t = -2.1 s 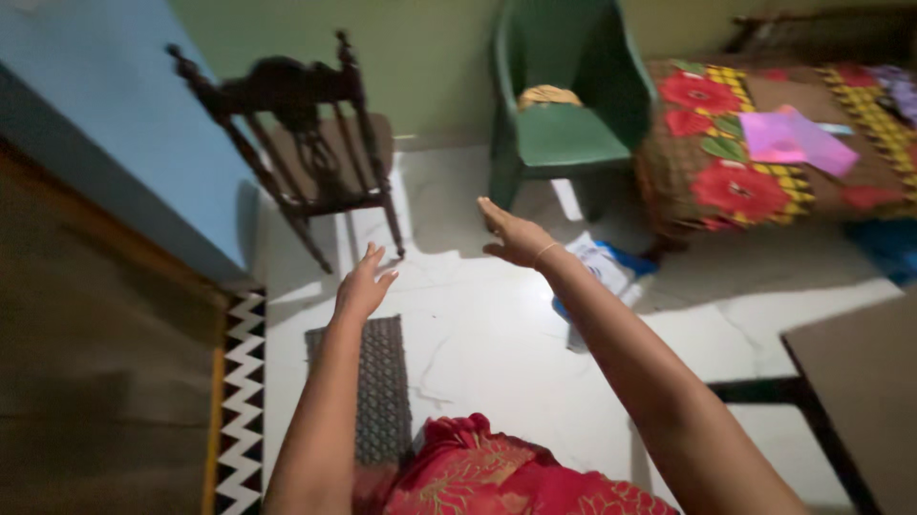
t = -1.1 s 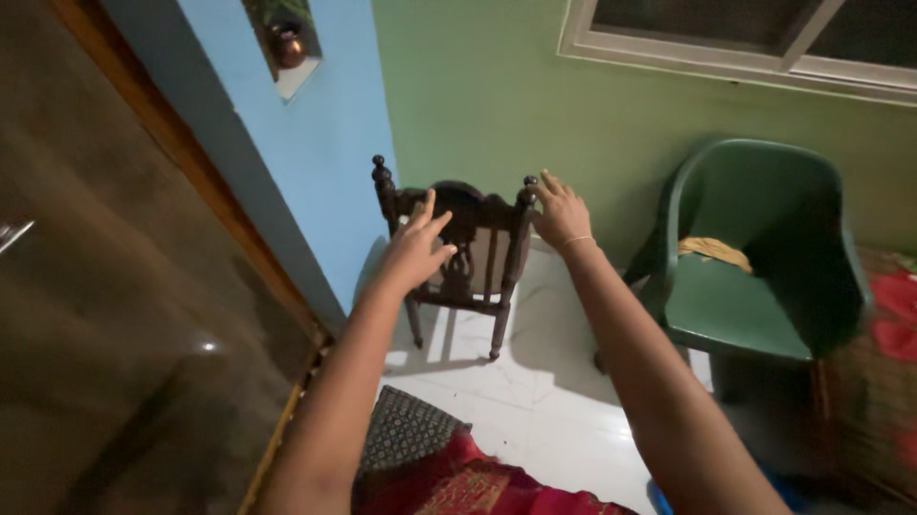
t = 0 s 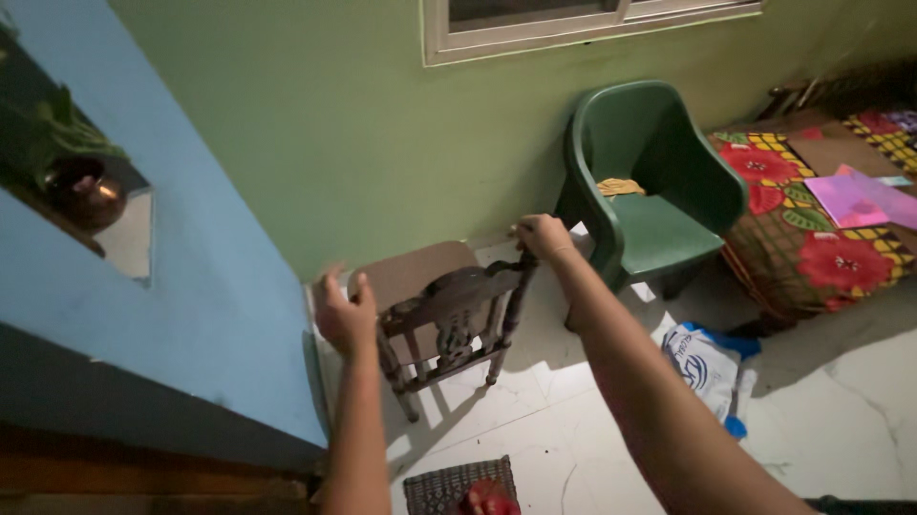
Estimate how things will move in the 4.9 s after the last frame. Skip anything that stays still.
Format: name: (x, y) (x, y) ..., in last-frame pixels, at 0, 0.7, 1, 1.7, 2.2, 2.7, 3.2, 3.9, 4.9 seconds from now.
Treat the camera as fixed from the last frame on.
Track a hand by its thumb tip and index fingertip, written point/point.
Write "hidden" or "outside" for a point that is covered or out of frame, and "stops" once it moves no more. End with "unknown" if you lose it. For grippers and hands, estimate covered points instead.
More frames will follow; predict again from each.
dark wooden chair with brown seat: (437, 312) (468, 349) (479, 375) (479, 396) (453, 383) (465, 374) (497, 367) (547, 366) (466, 365)
left hand: (355, 273)/(340, 268) (419, 370)/(416, 382) (467, 435)/(456, 440) (454, 473)/(442, 472) (355, 414)/(358, 424) (391, 401)/(389, 411) (425, 375)/(422, 390) (518, 339)/(507, 343) (393, 375)/(389, 389)
right hand: (517, 227)/(517, 231) (564, 284)/(567, 283) (605, 327)/(603, 324) (631, 394)/(622, 395) (548, 440)/(545, 458) (596, 404)/(590, 424) (613, 465)/(610, 497) (703, 451)/(684, 466) (581, 326)/(582, 344)

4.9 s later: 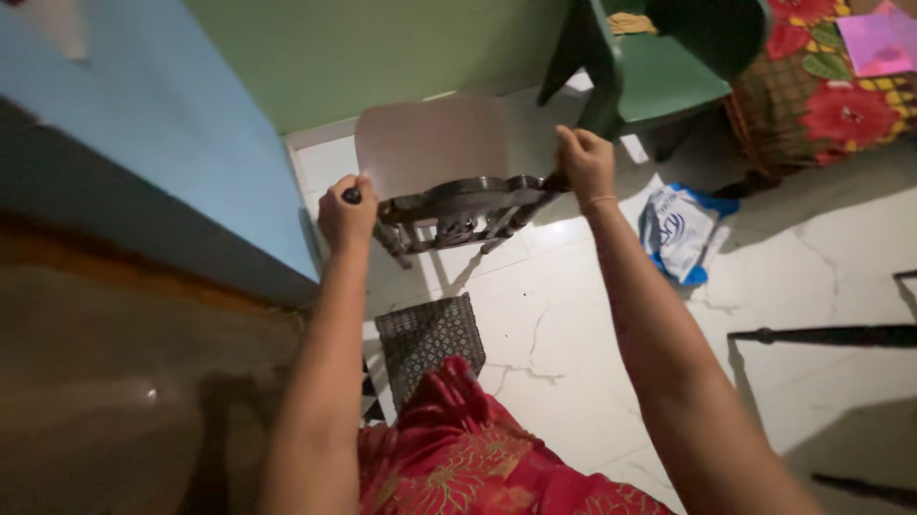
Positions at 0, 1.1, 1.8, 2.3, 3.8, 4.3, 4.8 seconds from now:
dark wooden chair with brown seat: (447, 193) (446, 185) (446, 145) (470, 131) (503, 226) (499, 271) (526, 291)
left hand: (369, 173)/(367, 189) (347, 140)/(348, 158) (350, 88)/(346, 103) (358, 74)/(356, 94) (451, 239)/(443, 240) (457, 290)/(450, 289) (495, 327)/(481, 330)
right hand: (561, 127)/(560, 149) (485, 278)/(490, 292) (497, 160)/(502, 188) (517, 148)/(524, 167) (640, 176)/(630, 184) (654, 231)/(639, 249) (655, 259)/(668, 275)

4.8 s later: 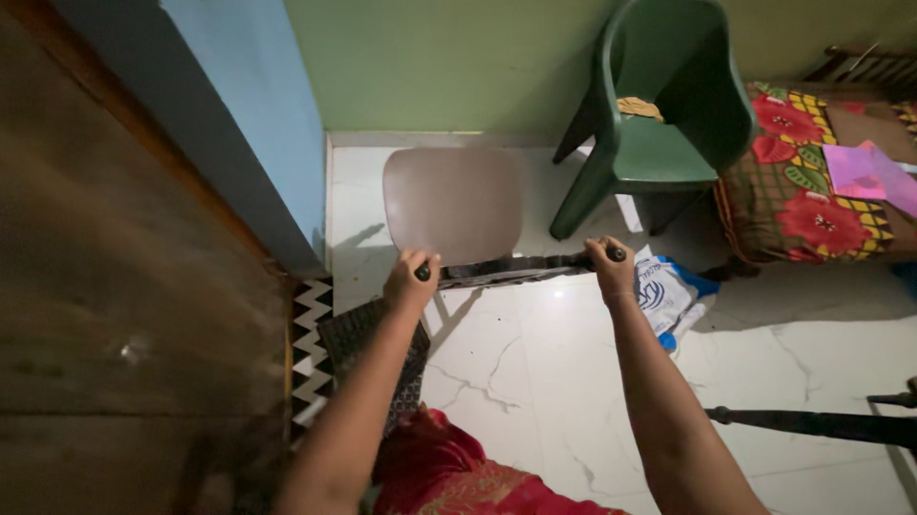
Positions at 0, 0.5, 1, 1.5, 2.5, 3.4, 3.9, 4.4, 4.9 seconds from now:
dark wooden chair with brown seat: (473, 239) (510, 281) (588, 311) (616, 318) (650, 247) (591, 231) (579, 225) (606, 242) (619, 244)
left hand: (438, 257)/(427, 261) (486, 328)/(475, 329) (524, 328)/(513, 329) (555, 281)/(540, 276) (629, 209)/(627, 206) (596, 192)/(596, 193) (622, 167)/(623, 170) (662, 173)/(661, 178) (665, 177)/(668, 170)
right hand: (589, 243)/(596, 259) (634, 308)/(635, 319) (677, 401)/(679, 417) (676, 409)/(674, 420) (787, 303)/(771, 313) (652, 334)/(634, 336) (586, 287)/(568, 293) (634, 288)/(623, 294) (648, 286)/(634, 296)

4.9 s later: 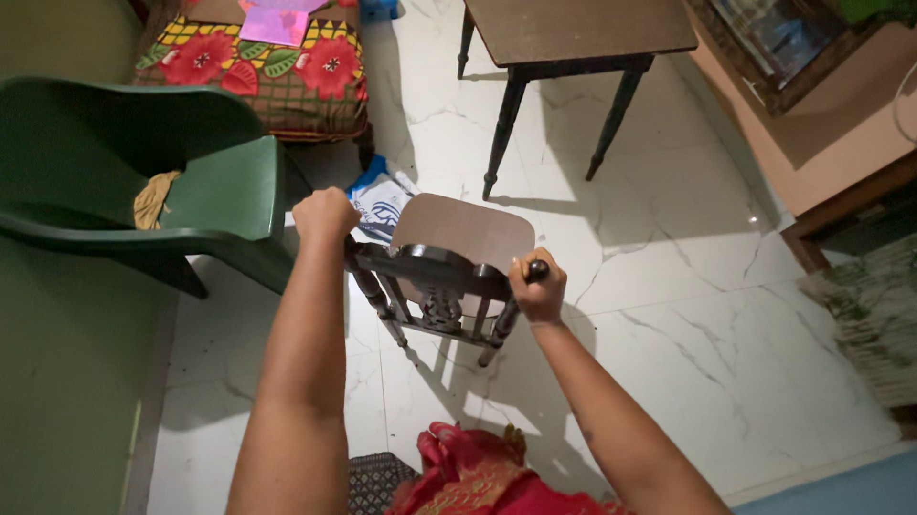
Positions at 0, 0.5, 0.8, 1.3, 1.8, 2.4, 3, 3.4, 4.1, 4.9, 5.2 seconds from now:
dark wooden chair with brown seat: (447, 275) (463, 258) (473, 250) (471, 250) (480, 253) (548, 246) (591, 239) (560, 221) (500, 205) (506, 181) (515, 179)
left hand: (352, 213)/(339, 208) (389, 205)/(374, 199) (398, 198)/(391, 196) (400, 187)/(397, 185) (421, 198)/(417, 199) (516, 155)/(514, 153) (544, 105)/(544, 114) (523, 95)/(522, 102) (483, 100)/(484, 105) (467, 111)/(465, 114) (469, 115)/(470, 115)
right hand: (516, 260)/(528, 274) (545, 224)/(554, 236) (549, 215)/(565, 220) (551, 171)/(569, 204) (576, 203)/(587, 234) (663, 277)/(661, 309) (614, 280)/(622, 306) (589, 240)/(582, 263) (549, 209)/(540, 241) (607, 177)/(598, 204) (617, 172)/(607, 200)

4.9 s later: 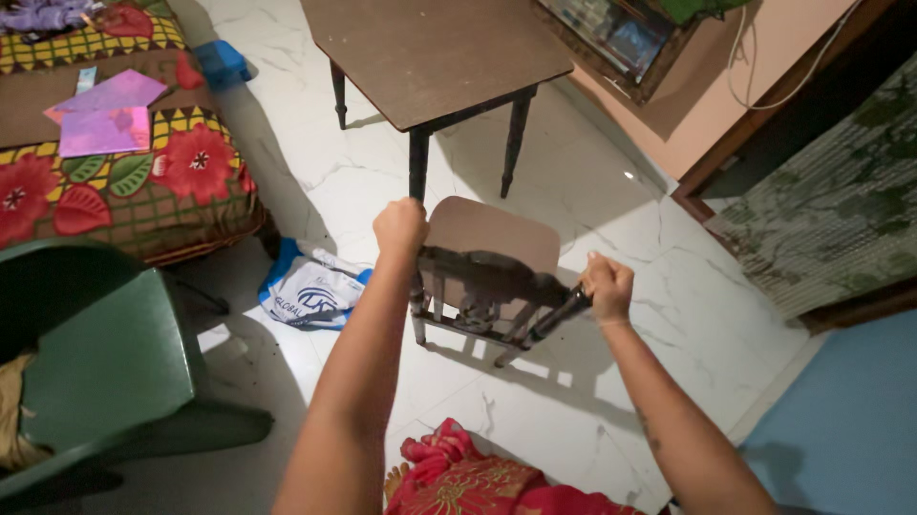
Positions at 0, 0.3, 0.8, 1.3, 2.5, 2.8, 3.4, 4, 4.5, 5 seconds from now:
dark wooden chair with brown seat: (484, 279) (487, 276) (490, 273) (491, 266) (541, 241) (542, 231) (555, 222) (568, 212) (549, 223) (549, 223)
left hand: (415, 213)/(412, 215) (420, 218)/(420, 216) (424, 187)/(423, 188) (429, 184)/(429, 187) (535, 176)/(532, 178) (563, 156)/(557, 161) (584, 160)/(580, 164) (590, 159)/(580, 166) (530, 184)/(515, 175) (345, 238)/(338, 232)
right hand: (590, 253)/(589, 281) (598, 247)/(597, 276) (602, 218)/(600, 246) (608, 210)/(605, 239) (682, 129)/(674, 151) (687, 116)/(676, 139) (694, 92)/(690, 109) (570, 189)/(576, 159) (576, 156)/(566, 133) (342, 183)/(331, 174)

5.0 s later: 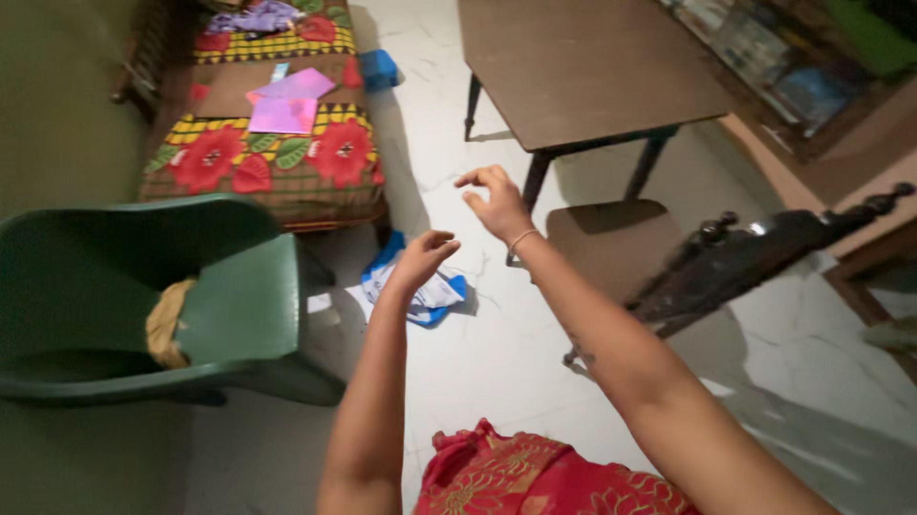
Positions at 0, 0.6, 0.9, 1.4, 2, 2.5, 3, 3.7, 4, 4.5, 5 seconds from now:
left hand: (457, 246)/(451, 238) (407, 227)/(404, 224) (459, 163)/(459, 162) (500, 74)/(508, 93) (448, 39)/(449, 50) (418, 5)/(420, 8) outside outside outside outside outside
right hand: (469, 194)/(462, 184) (427, 196)/(418, 180) (480, 136)/(475, 123) (544, 57)/(540, 55) (478, 0)/outside outside outside outside outside outside outside

